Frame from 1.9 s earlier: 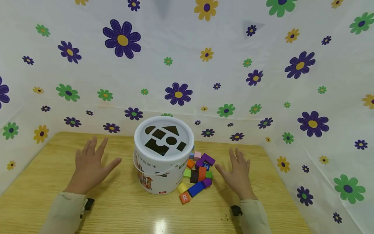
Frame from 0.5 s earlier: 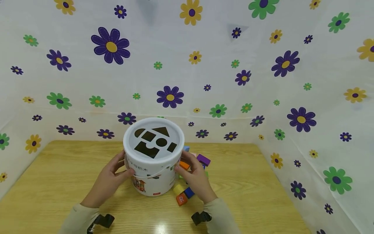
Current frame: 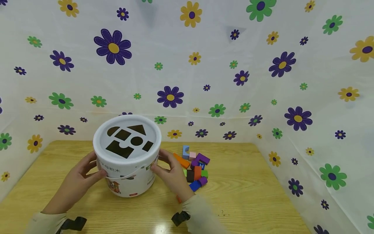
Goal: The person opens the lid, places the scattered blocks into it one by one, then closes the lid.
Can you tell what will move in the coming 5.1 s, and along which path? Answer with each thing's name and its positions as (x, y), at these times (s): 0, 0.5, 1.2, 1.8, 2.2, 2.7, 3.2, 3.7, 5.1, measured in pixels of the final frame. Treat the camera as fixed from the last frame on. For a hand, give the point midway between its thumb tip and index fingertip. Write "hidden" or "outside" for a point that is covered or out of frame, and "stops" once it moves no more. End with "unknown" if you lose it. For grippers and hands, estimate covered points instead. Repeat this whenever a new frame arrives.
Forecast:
white toy bucket: (129, 165) (114, 169) stops
white shape-sorter lid: (127, 139) (112, 144) stops
left hand: (110, 156) (95, 161) (97, 159) (100, 158) stops
right hand: (157, 155) (143, 159) (144, 159) (147, 153) (138, 156) (135, 157) stops

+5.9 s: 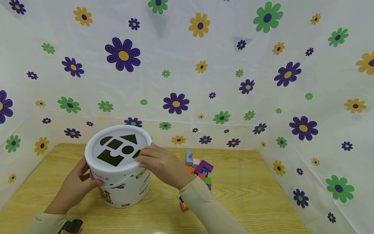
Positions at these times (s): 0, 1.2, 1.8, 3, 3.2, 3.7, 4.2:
white shape-sorter lid: (119, 148) (120, 148) (120, 147) (120, 141) (122, 139) (162, 138) (205, 144)
right hand: (140, 162) (143, 159) (142, 160) (142, 155) (142, 156) (173, 156) (209, 162)

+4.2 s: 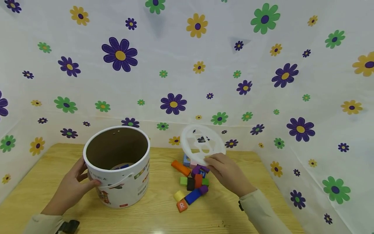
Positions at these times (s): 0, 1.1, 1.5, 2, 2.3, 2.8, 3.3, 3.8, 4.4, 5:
white shape-sorter lid: (203, 144) (240, 172) stops
right hand: (206, 163) (237, 183) (236, 187) (237, 185) (236, 184) (222, 179) (211, 181) (207, 187) stops

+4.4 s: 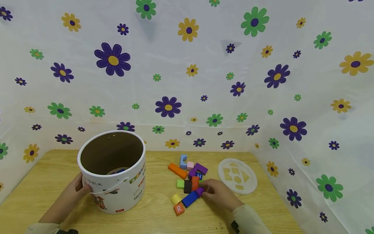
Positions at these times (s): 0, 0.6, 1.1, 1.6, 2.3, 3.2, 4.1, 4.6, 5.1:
short purple block: (200, 191) (200, 190) (198, 175) (189, 164) (178, 157) (148, 150) hidden hidden hidden
right hand: (200, 188) (201, 188) (199, 174) (191, 165) (181, 157) (152, 150) (145, 156) (194, 167) (204, 182)

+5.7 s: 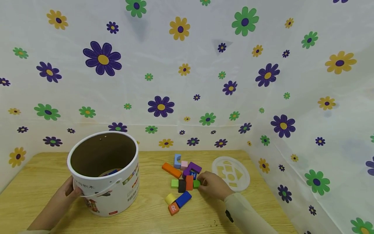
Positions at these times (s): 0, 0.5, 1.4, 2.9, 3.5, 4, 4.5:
green block: (196, 184) (199, 183) (182, 159) (119, 166) hidden hidden hidden
right hand: (198, 183) (201, 181) (184, 159) (128, 151) (178, 156) (202, 167) (201, 169)

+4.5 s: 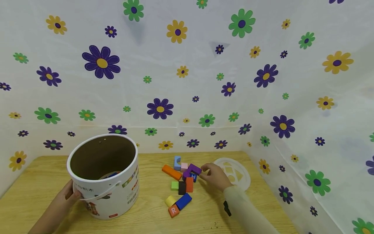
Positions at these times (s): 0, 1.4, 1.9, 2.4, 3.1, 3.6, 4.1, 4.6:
long purple rectangular block: (195, 169) (197, 169) (197, 161) (181, 155) (149, 151) (128, 154) hidden hidden
right hand: (201, 171) (202, 172) (202, 164) (188, 158) (160, 154) (141, 155) (142, 156) (187, 166)

